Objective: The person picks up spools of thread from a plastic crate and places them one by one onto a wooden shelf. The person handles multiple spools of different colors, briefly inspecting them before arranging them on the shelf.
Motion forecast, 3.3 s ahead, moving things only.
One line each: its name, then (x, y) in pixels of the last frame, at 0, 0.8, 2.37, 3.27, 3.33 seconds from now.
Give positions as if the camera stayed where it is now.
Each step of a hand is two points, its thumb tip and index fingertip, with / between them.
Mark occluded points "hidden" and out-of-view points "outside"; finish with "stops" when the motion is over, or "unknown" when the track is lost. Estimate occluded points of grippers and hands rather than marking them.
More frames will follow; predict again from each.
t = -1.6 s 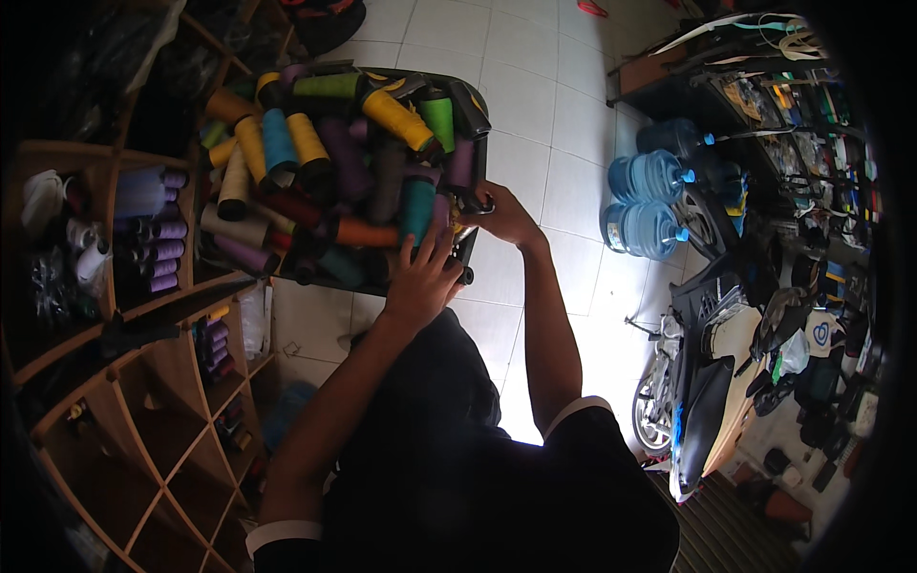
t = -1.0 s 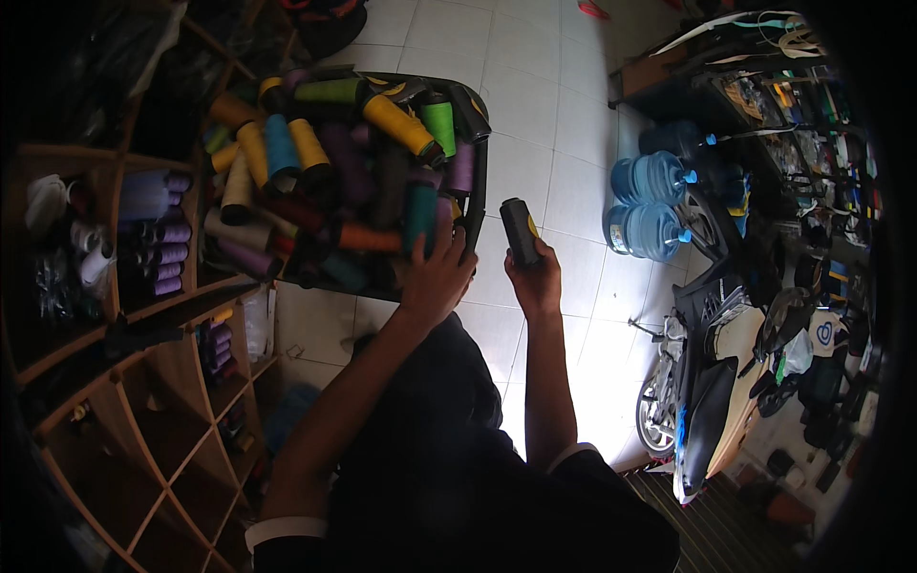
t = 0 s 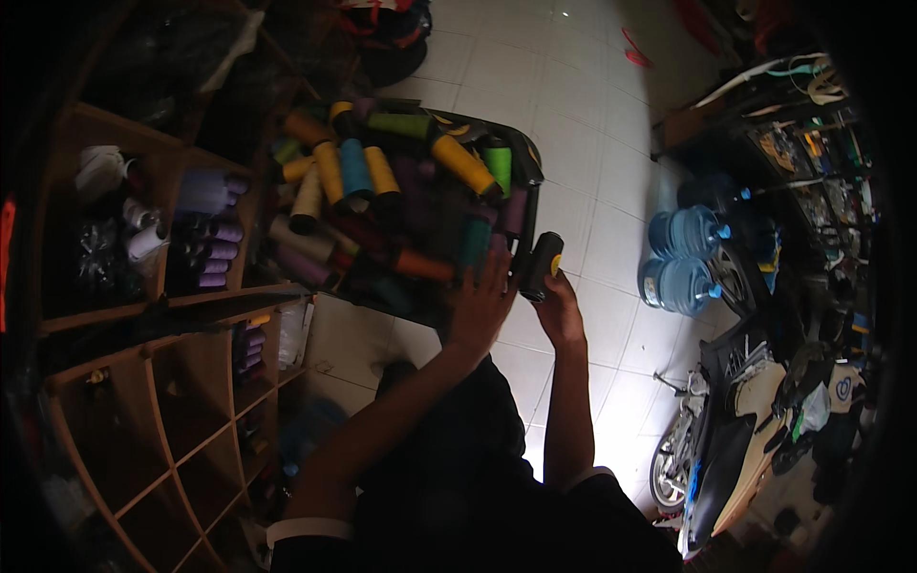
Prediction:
black thread spool with yellow label: (542, 266) (529, 228) (567, 243) (163, 493) (154, 493)
left hand: (506, 308)/(516, 276) (353, 370)/(350, 368) (345, 403)/(346, 401) (206, 464)/(196, 458) (194, 464)/(186, 461)
right hand: (552, 275)/(539, 257) (516, 247)/(538, 227) (577, 248)/(578, 229) (213, 469)/(184, 453) (202, 469)/(177, 456)

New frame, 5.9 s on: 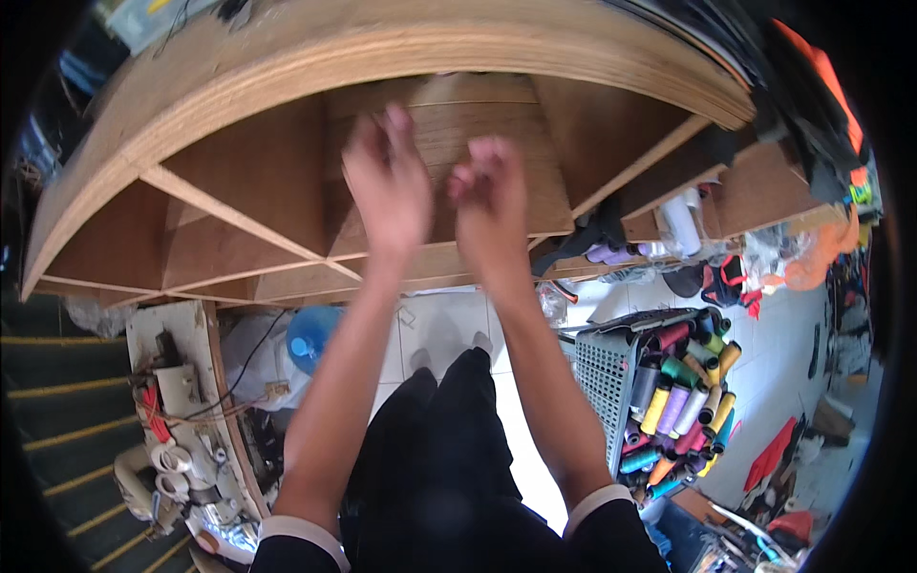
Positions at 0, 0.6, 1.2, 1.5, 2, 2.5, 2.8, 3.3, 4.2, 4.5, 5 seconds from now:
black thread spool with yellow label: hidden hidden hidden hidden hidden hidden hidden (684, 508) (681, 447) (608, 378) (437, 214)
left hand: (400, 97)/(402, 122) (488, 348)/(515, 352) (565, 415)/(559, 406) (606, 464)/(616, 450) (625, 455)/(657, 448) (623, 456)/(663, 447) (622, 456)/(663, 446) (619, 461)/(657, 449) (683, 481)/(679, 448) (609, 425)/(606, 386) (430, 275)/(394, 223)
right hand: (445, 166)/(453, 128) (518, 426)/(545, 373) (633, 504)/(637, 500) (655, 499)/(661, 494) (617, 460)/(620, 455) (632, 467)/(647, 452) (631, 477)/(647, 461) (674, 519)/(680, 511) (705, 467)/(725, 428) (621, 441)/(661, 364) (412, 254)/(442, 187)

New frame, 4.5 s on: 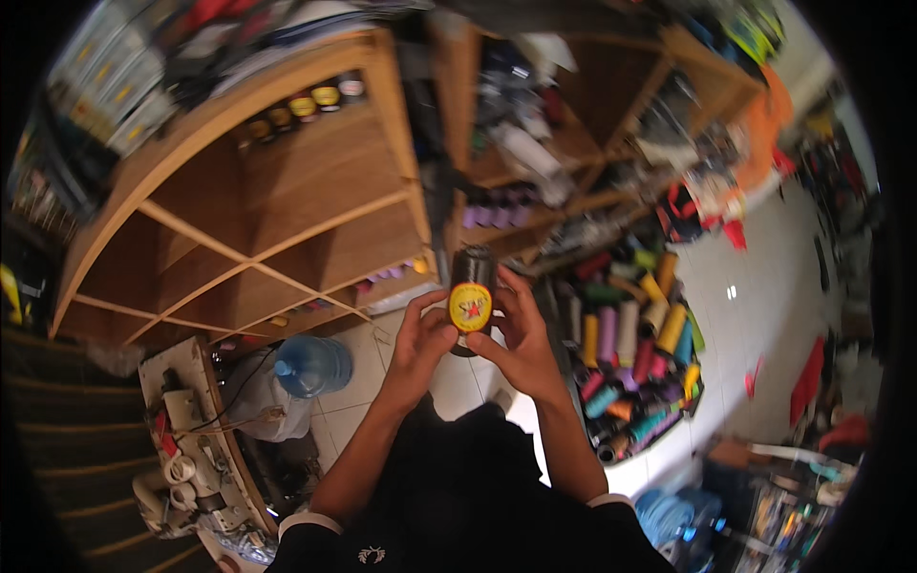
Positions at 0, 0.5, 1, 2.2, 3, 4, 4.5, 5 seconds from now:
black thread spool with yellow label: (470, 299) (297, 213) hidden hidden hidden (232, 149) stops
left hand: (452, 327)/(453, 299) (305, 250)/(282, 225) (287, 301)/(275, 294) (285, 333)/(279, 333) (283, 339)/(276, 337) (286, 341)/(279, 338) stops
right hand: (467, 340)/(498, 265) (285, 236)/(301, 194) (248, 139)/(248, 129) (251, 136)/(250, 133) (251, 140)/(254, 126) (271, 135)/(278, 121) (272, 129)/(278, 125) (272, 125)/(278, 123)

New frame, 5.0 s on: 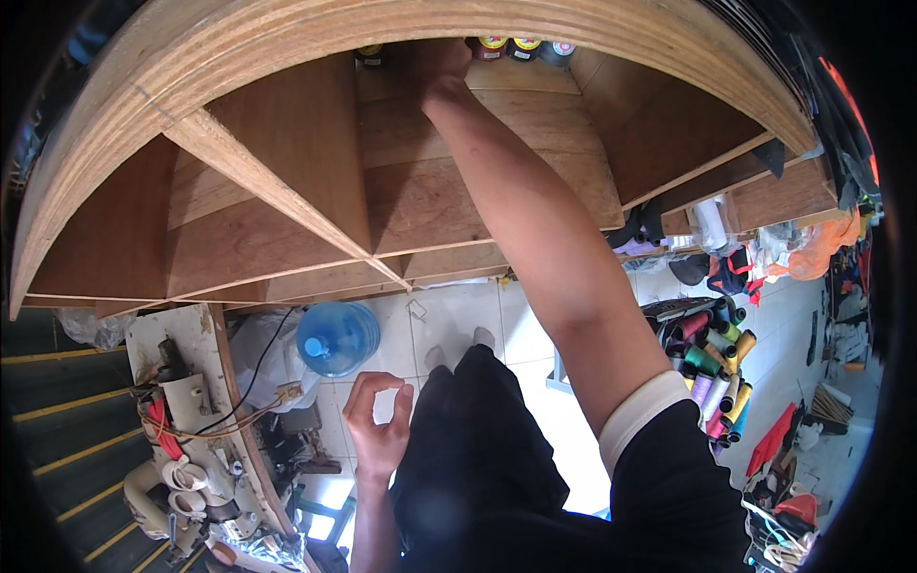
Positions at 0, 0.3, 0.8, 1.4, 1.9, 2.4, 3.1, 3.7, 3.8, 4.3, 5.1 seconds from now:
left hand: (405, 388)/(398, 386) (401, 388)/(392, 387) (400, 391)/(393, 390) (396, 395)/(389, 394) (386, 396)/(377, 394) (398, 393)/(391, 388) stops
right hand: (407, 41)/(412, 40) (408, 50)/(415, 52) (396, 52)/(420, 53) (355, 67)/(366, 59) (363, 74)/(365, 61) (390, 59)/(405, 54) (391, 52)/(412, 57) (449, 69)/(458, 59) (451, 66)/(459, 56) (463, 63)/(467, 56) unknown

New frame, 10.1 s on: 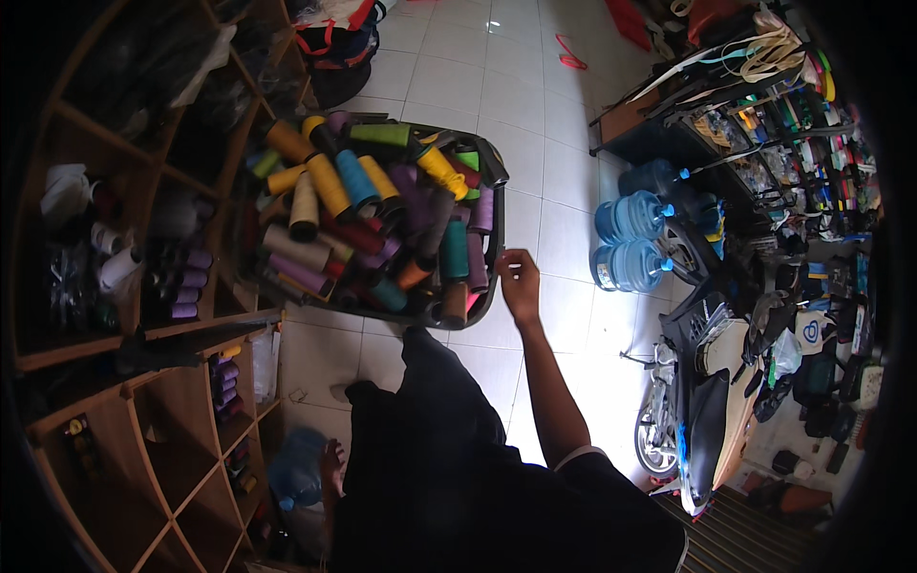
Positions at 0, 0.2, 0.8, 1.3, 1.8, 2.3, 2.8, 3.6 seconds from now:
dark thread spool with yellow label: (491, 163) (491, 163) (492, 171) (502, 160) (496, 151) (495, 148) (498, 138) (270, 436)
left hand: (337, 443)/(339, 442) (330, 411)/(332, 409) (343, 376)/(342, 370) (346, 356)/(344, 348) (348, 369)/(345, 362) (347, 367)/(343, 361) (344, 370)/(339, 363) (289, 433)/(244, 401)
right hand: (497, 261)/(499, 255) (503, 216)/(513, 202) (483, 194)/(491, 191) (494, 179)/(501, 170) (481, 169)/(494, 165) (478, 167)/(494, 160) (483, 155)/(500, 145) (310, 429)/(267, 378)

